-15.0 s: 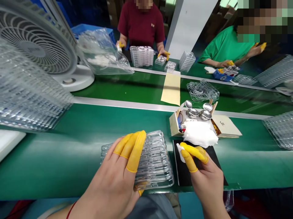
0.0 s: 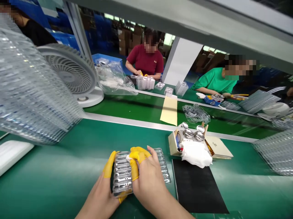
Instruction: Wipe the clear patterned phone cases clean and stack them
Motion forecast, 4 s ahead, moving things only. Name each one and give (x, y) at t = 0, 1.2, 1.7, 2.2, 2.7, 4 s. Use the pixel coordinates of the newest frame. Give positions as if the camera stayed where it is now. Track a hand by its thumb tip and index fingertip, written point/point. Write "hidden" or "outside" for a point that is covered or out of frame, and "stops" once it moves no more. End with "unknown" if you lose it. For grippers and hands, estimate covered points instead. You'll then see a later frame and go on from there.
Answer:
stack of clear phone cases: (137, 172) (141, 172) (140, 174) (141, 173) (142, 172) (151, 172)
small white wipe: (129, 158) (161, 158) (157, 150) (162, 152) (186, 176) (155, 181)
left hand: (128, 179)/(115, 152) (129, 184)/(120, 155) (129, 186)/(119, 156) (129, 185)/(120, 156) (128, 184)/(123, 155) (152, 190)/(138, 148)
right hand: (138, 162)/(130, 159) (159, 163)/(163, 161) (155, 153)/(160, 159) (163, 158)/(165, 160) (189, 182)/(188, 176) (165, 189)/(162, 182)

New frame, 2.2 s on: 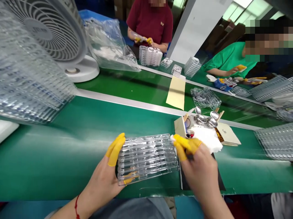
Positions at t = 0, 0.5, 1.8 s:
stack of clear phone cases: (147, 158) (149, 157) (163, 162)
small white wipe: (173, 139) (195, 162) (169, 173)
left hand: (134, 168)/(125, 141) (134, 167)/(128, 140) (161, 177)/(149, 135)
right hand: (176, 146)/(175, 147) (199, 168)/(197, 163) (183, 182)/(177, 174)

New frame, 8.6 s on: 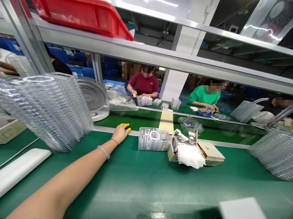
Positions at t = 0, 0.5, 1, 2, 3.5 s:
black pad with white underside: hidden hidden outside (151, 193) (154, 194)
left hand: (131, 128)/(129, 125) (133, 121)/(130, 119) (179, 167)/(176, 168) unknown

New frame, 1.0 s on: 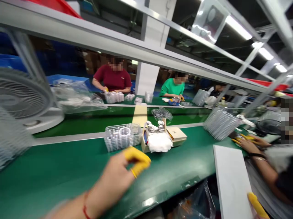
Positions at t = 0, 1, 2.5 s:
black pad with white underside: (233, 181) (123, 193) (120, 196)
right hand: (238, 184)/(231, 176) outside/(132, 200) (133, 177)/(134, 163)

